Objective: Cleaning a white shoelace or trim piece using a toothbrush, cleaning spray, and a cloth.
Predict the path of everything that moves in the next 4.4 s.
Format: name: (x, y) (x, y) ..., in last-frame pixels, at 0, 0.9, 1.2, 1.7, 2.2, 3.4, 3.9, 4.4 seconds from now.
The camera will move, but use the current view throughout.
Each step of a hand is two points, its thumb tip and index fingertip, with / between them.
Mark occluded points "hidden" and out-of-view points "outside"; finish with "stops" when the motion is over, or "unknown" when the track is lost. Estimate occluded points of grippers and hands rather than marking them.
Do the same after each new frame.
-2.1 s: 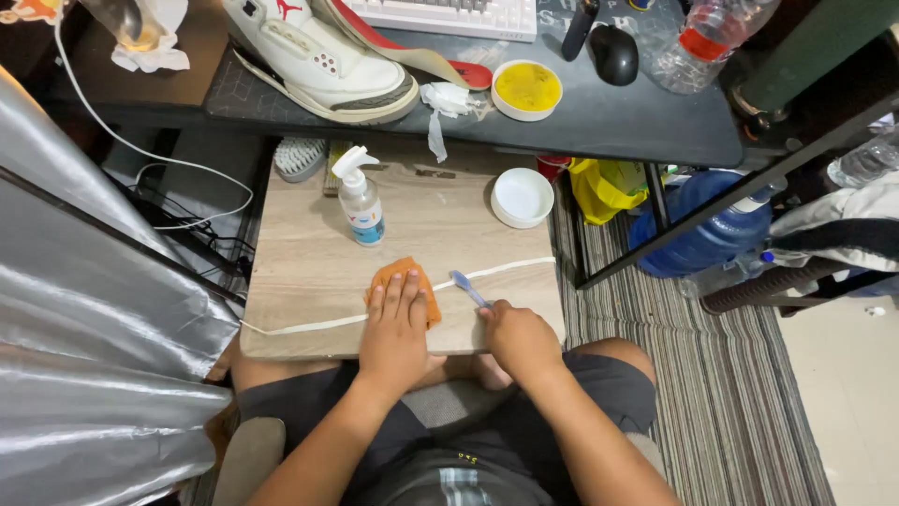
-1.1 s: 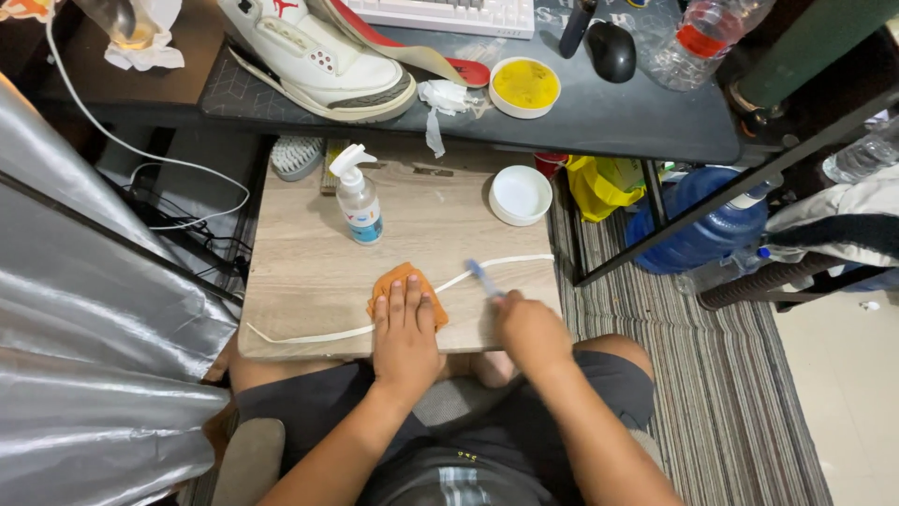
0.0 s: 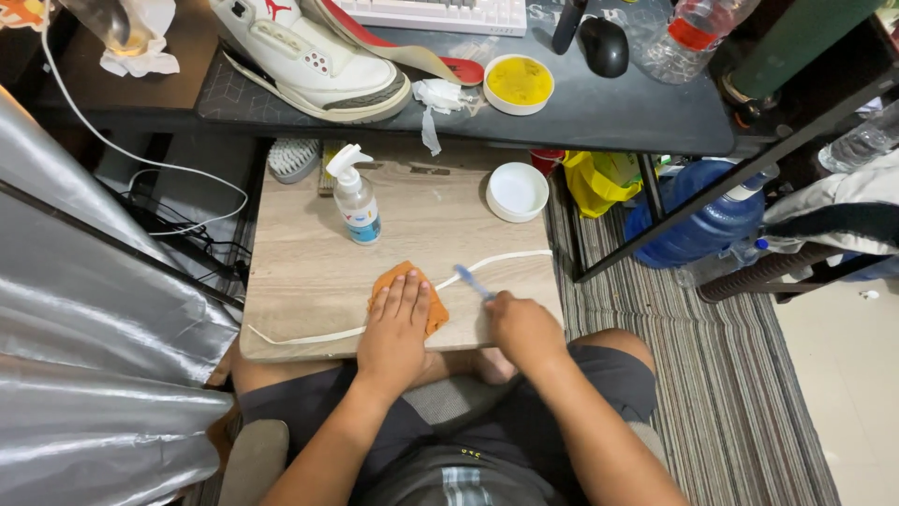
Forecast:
blue toothbrush: (482, 291) (509, 278) (465, 302) (474, 299) (499, 289) (489, 291) (506, 286) (489, 293)
right hand: (493, 306)/(507, 315) (520, 290)/(531, 303) (479, 317)/(492, 327) (487, 315)/(500, 324) (512, 305)/(524, 316) (505, 308)/(515, 317) (518, 302)/(529, 311) (500, 306)/(512, 318)

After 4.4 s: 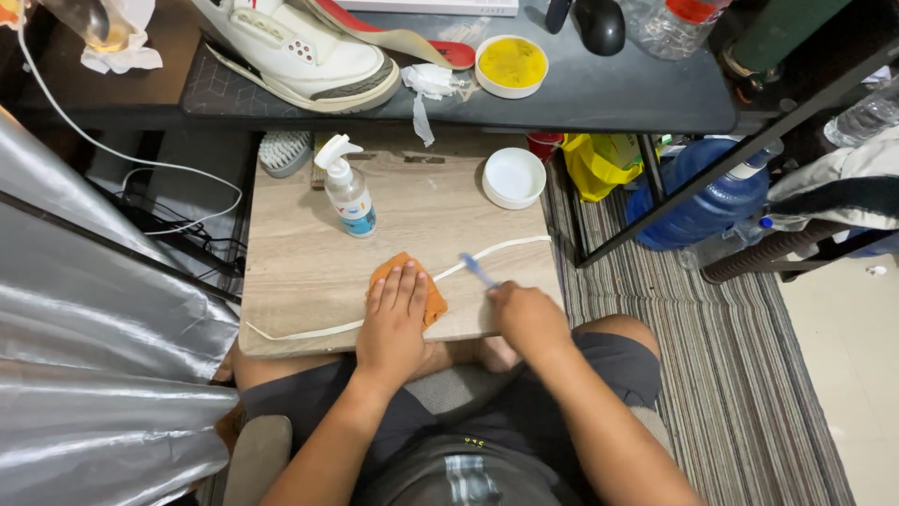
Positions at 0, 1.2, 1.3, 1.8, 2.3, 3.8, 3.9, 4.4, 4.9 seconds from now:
blue toothbrush: (487, 281) (467, 295) (491, 283) (468, 294) (485, 282) (476, 293) (492, 286) (467, 296) (476, 288)
right hand: (498, 294)/(512, 306) (480, 308)/(494, 318) (502, 294)/(516, 307) (479, 306)/(494, 319) (497, 294)/(511, 307) (482, 304)/(499, 315) (495, 298)/(509, 311) (480, 318)/(492, 325) (478, 308)/(492, 318)

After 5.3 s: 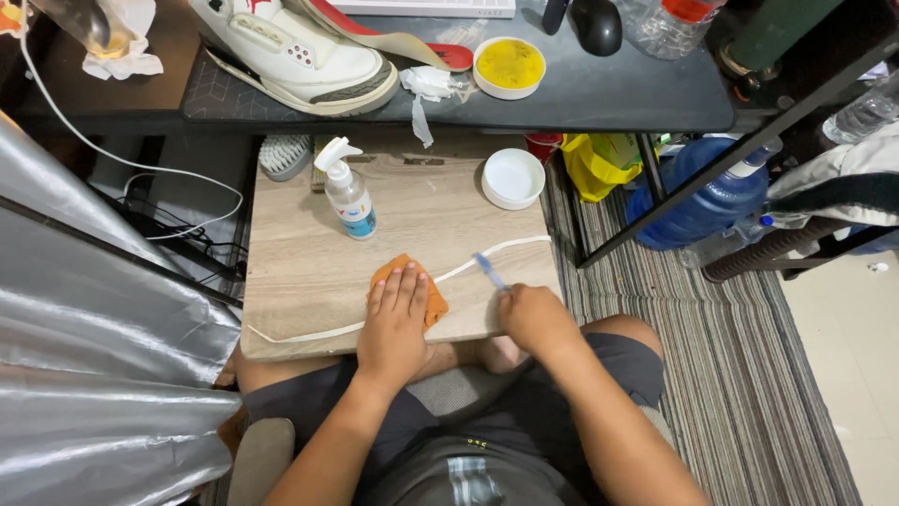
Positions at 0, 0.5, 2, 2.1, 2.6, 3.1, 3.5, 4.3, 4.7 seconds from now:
blue toothbrush: (500, 284) (469, 299) (461, 297) (461, 297) (470, 291) (514, 272) (471, 292) (501, 278) (467, 295)
white shoelace: (437, 280) (436, 280) (453, 272) (453, 272) (436, 278) stops
right hand: (506, 294)/(516, 305) (479, 312)/(490, 319) (475, 306)/(482, 315) (471, 307)/(481, 316) (479, 305)/(490, 311) (524, 283)/(533, 293) (481, 304)/(493, 311) (511, 290)/(518, 301) (479, 308)/(487, 315)

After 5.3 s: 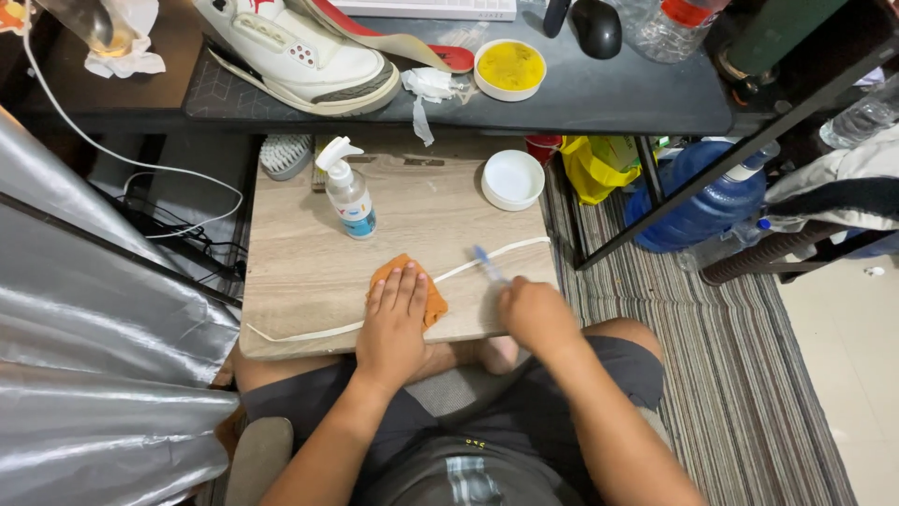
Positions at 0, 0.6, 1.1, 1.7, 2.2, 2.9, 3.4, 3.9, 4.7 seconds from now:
blue toothbrush: (499, 277) (520, 282) (489, 292) (459, 299) (492, 284) (489, 282) (502, 277) (479, 290) (499, 279)
right hand: (510, 293)/(519, 302) (525, 300)/(533, 306) (491, 307)/(500, 318) (473, 324)/(484, 329) (501, 297)/(513, 306) (497, 294)/(508, 306) (516, 296)/(525, 306) (491, 303)/(504, 313) (510, 294)/(524, 303)

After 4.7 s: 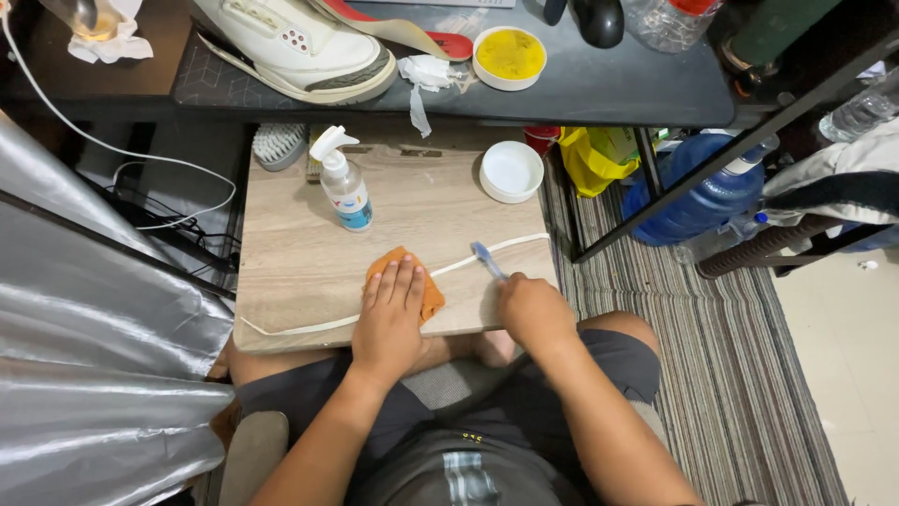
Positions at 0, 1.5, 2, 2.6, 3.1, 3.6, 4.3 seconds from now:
blue toothbrush: (497, 273) (444, 187) (447, 194) stops
left hand: (419, 329)/(420, 269) (430, 330)/(419, 270) (421, 331)/(418, 270) (421, 326)/(420, 270) (422, 328)/(420, 272) (420, 333)/(420, 272) (381, 332)/(368, 280)
right hand: (508, 288)/(522, 298) (459, 205)/(457, 186) (457, 211)/(460, 199) (453, 201)/(453, 200) (454, 197)/(455, 198) (449, 213)/(457, 225) (398, 330)/(412, 305)

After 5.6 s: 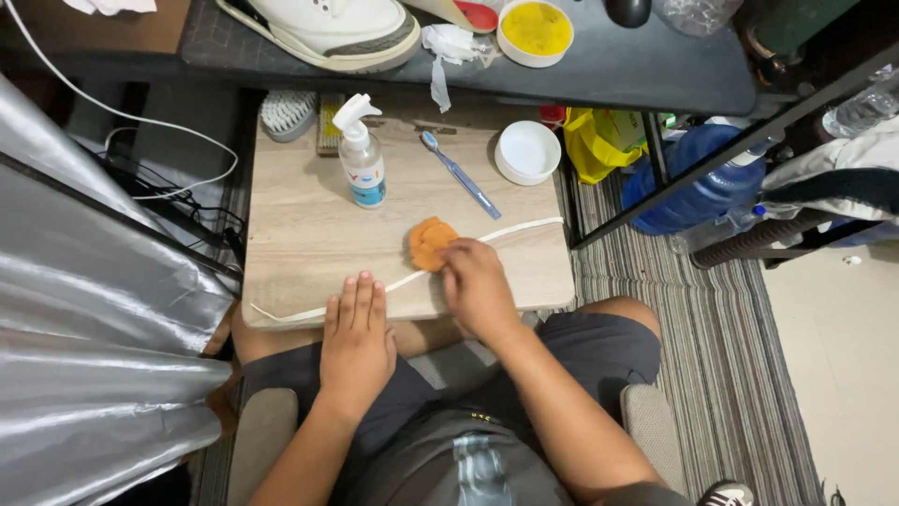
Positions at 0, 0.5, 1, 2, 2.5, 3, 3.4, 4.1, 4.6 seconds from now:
orange cloth: (433, 245) (435, 274) (435, 267) (458, 259) (533, 224) (520, 239) (516, 234) (491, 238) (526, 229)
left hand: (391, 335)/(379, 286) (404, 335)/(384, 284) (393, 328)/(391, 285) (392, 328)/(392, 286) (392, 329)/(392, 287) (395, 335)/(392, 286) (396, 334)/(392, 286) (390, 332)/(391, 285) (336, 341)/(292, 291)
right hand: (447, 270)/(438, 256) (460, 301)/(438, 265) (445, 287)/(430, 268) (471, 274)/(450, 258) (552, 240)/(530, 217) (541, 249)/(533, 232) (521, 249)/(519, 236) (495, 252)/(496, 248) (526, 244)/(528, 233)

